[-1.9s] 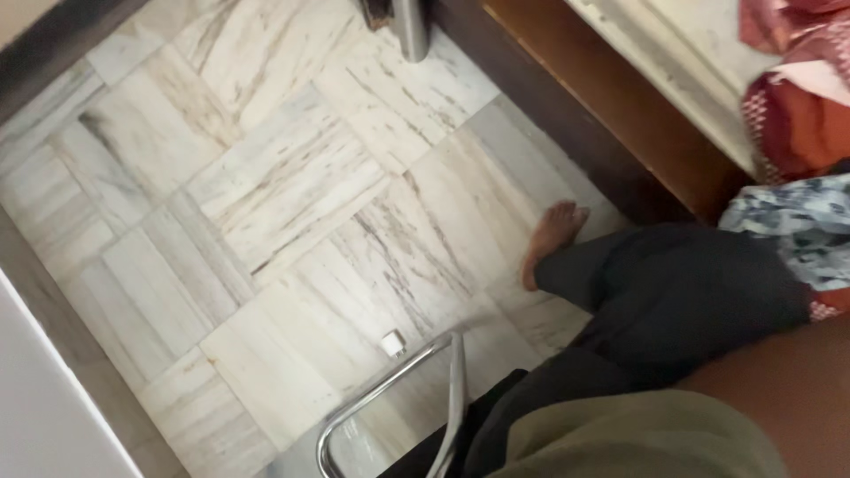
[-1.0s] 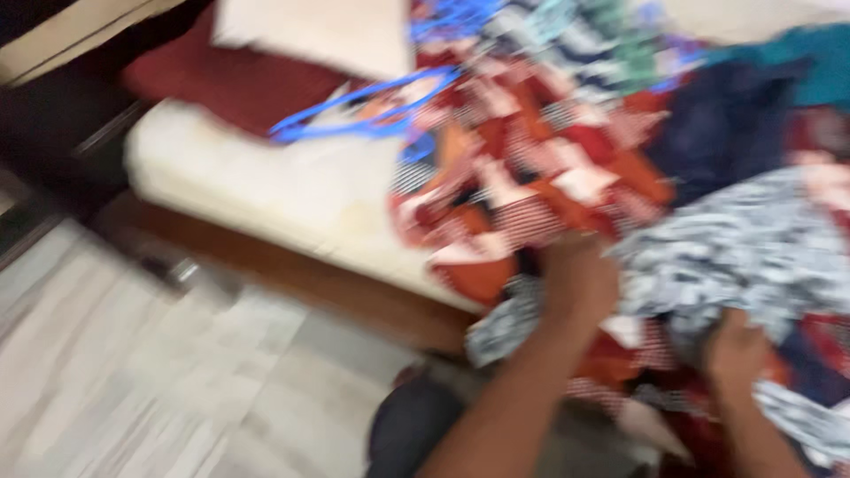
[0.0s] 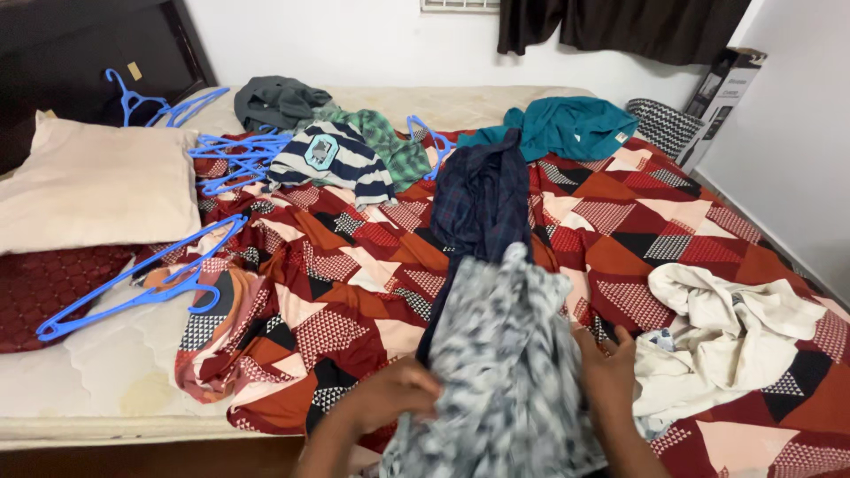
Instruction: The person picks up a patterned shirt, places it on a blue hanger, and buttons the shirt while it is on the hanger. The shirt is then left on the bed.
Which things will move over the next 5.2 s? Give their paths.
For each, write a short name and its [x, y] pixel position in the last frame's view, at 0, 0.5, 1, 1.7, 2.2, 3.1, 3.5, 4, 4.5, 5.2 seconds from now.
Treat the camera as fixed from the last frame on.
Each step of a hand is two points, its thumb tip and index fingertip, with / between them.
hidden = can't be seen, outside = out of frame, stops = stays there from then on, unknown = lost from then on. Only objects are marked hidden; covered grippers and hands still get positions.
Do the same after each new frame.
grey and white patterned shirt: [502, 372] [443, 463] outside [580, 409] [521, 264] [376, 388] [450, 406] [472, 458] [518, 440] [490, 476]
left hand: [431, 405]/[422, 406] [416, 351]/[429, 362] [452, 440]/[454, 431] [367, 336]/[346, 337] [143, 155]/[180, 112] [302, 359]/[294, 353] [211, 343]/[218, 350] [424, 427]/[421, 418] outside/[484, 464] [455, 429]/[464, 419]
right hand: [581, 328]/[618, 328] [448, 397]/[442, 392] [483, 373]/[481, 353] [580, 238]/[576, 209] [653, 282]/[636, 246] [505, 372]/[515, 365] [637, 335]/[662, 335] [470, 385]/[489, 329] [471, 371]/[487, 325] [481, 432]/[478, 387]

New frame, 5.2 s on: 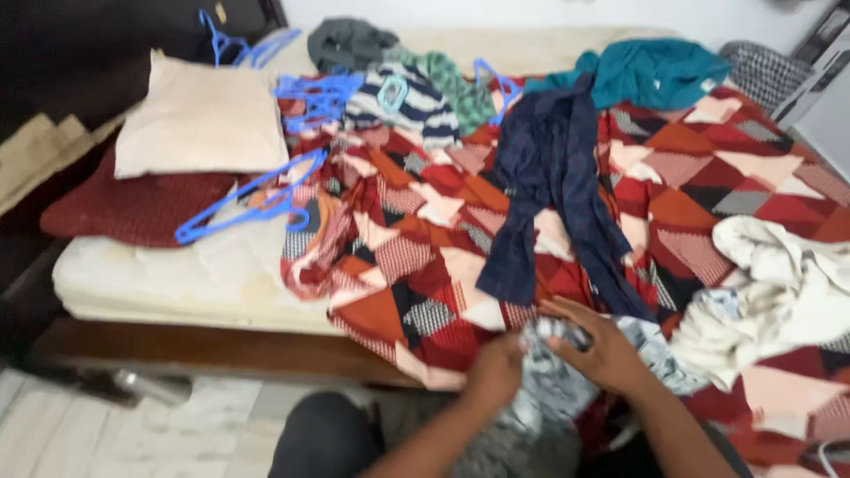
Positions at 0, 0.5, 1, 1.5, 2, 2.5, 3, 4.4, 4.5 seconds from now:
grey and white patterned shirt: [558, 385] [536, 449] [580, 329] [528, 259] [531, 300] [529, 311] [513, 310] [524, 312] [520, 304]
left hand: [523, 350]/[530, 344] [467, 408]/[466, 360] [450, 259]/[417, 230] [481, 151]/[471, 121] [384, 318]/[363, 284] [310, 294]/[302, 285] [374, 263]/[368, 255] [476, 261]/[469, 234] [475, 262]/[477, 241]
right hand: [553, 347]/[552, 311] [602, 397]/[589, 372] [734, 236]/[722, 216] [610, 148]/[629, 123] [671, 308]/[706, 298] [696, 340]/[707, 346] [667, 323]/[680, 313] [759, 244]/[768, 245] [746, 224]/[752, 222]

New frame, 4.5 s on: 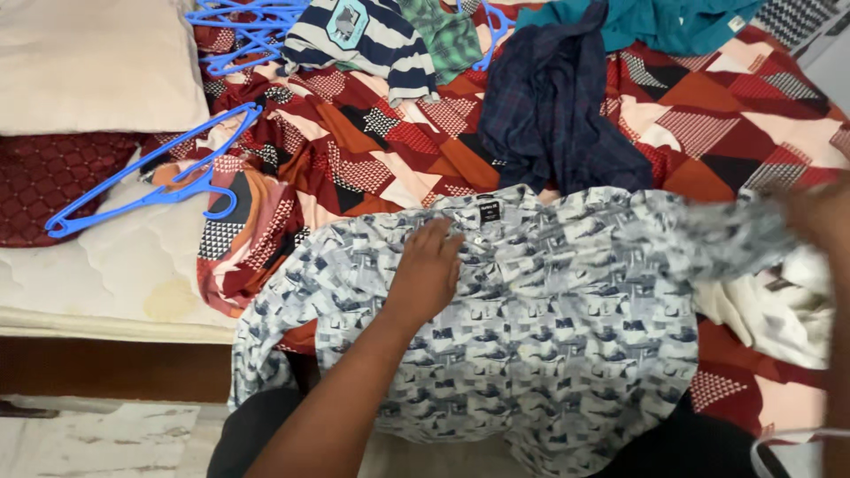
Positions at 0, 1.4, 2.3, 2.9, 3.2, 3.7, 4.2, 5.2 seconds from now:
grey and white patterned shirt: [511, 312] [512, 328] [511, 322] [514, 330] [515, 326] [508, 322] [510, 321] [510, 315]
left hand: [458, 264]/[460, 238] [493, 283]/[498, 269] [496, 267]/[497, 267] [532, 296]/[532, 269] [501, 277]/[500, 257] [504, 295]/[499, 276] [503, 275]/[502, 277] [462, 248]/[464, 232]
right hand: [795, 217]/[802, 215] [501, 272]/[513, 272] [520, 260]/[521, 270] [577, 220]/[578, 228] [553, 240]/[565, 253] [511, 271]/[517, 280] [513, 270]/[521, 274] [565, 245]/[565, 247]

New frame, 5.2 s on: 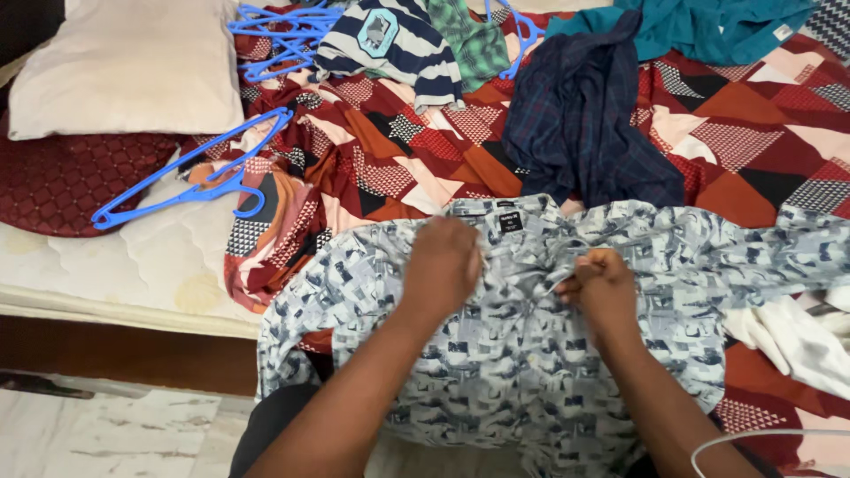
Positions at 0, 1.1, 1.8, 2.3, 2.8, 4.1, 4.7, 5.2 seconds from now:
grey and white patterned shirt: [521, 325] [517, 333] [540, 335] [519, 314] [520, 281] [551, 309] [530, 304] [532, 301]
left hand: [477, 256]/[480, 240] [510, 300]/[515, 300] [539, 335]/[541, 316] [533, 337]/[517, 338] [509, 329]/[511, 326] [541, 337]/[539, 332] [537, 337]/[535, 343] [546, 344]/[535, 339]
right hand: [580, 258]/[580, 261] [529, 301]/[530, 314] [602, 264]/[606, 272] [534, 336]/[542, 344] [535, 332]/[539, 338] [554, 332]/[562, 335] [560, 334]/[554, 343] [563, 333]/[560, 342]

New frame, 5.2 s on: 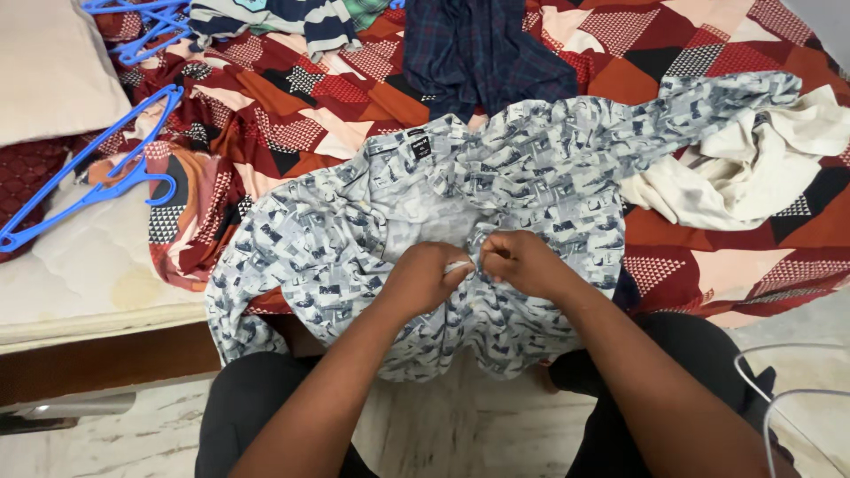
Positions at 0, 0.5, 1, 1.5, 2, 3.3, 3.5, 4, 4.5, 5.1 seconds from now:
blue plastic hanger: [106, 173] [106, 173] [106, 173] [106, 173] [106, 173] [106, 173] [106, 173] [106, 173] outside hidden
left hand: [469, 272]/[461, 271] [467, 272]/[460, 272] [463, 278]/[467, 271] [488, 284]/[483, 274] [479, 287]/[469, 267] [436, 338]/[434, 339] [345, 219]/[349, 226] [188, 202]/[168, 175] [184, 203]/[163, 186] [61, 121]/[64, 106]
right hand: [485, 259]/[486, 268] [478, 264]/[481, 261] [494, 246]/[494, 252] [521, 210]/[523, 215] [472, 264]/[482, 272] [509, 328]/[535, 335] [496, 239]/[526, 250] unknown

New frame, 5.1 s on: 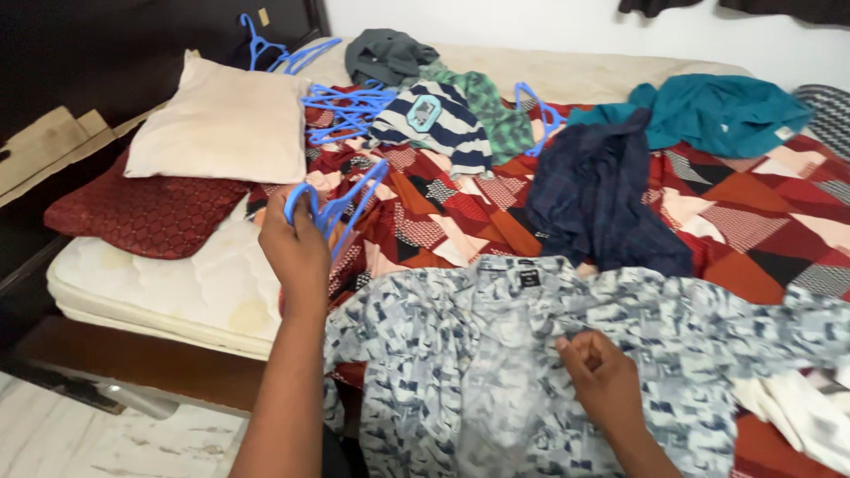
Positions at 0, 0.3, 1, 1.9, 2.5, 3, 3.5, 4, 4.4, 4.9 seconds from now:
grey and white patterned shirt: [545, 372] [555, 387] [569, 386] [575, 369] [626, 361] [581, 365] [534, 363] [528, 363] [544, 362] [546, 369]
blue plastic hanger: [343, 210] [427, 333] [463, 328] [531, 306] [587, 300] [583, 282] [539, 279] [530, 282] [539, 265] [539, 265]
left hand: [301, 197]/[307, 187] [402, 228]/[417, 225] [487, 242]/[488, 240] [556, 253]/[548, 254] [618, 249]/[618, 247] [616, 237]/[592, 199] [449, 292]/[430, 284] [459, 287]/[451, 290] [525, 320]/[515, 314] [507, 316]/[515, 297]
right hand: [559, 348]/[570, 356] [551, 370]/[570, 328] [733, 354]/[732, 346] [608, 330]/[627, 305] [655, 269]/[667, 265] [611, 288]/[619, 277] [519, 325]/[514, 313] [518, 320]/[510, 310] [496, 342]/[491, 336] [593, 289]/[586, 279]

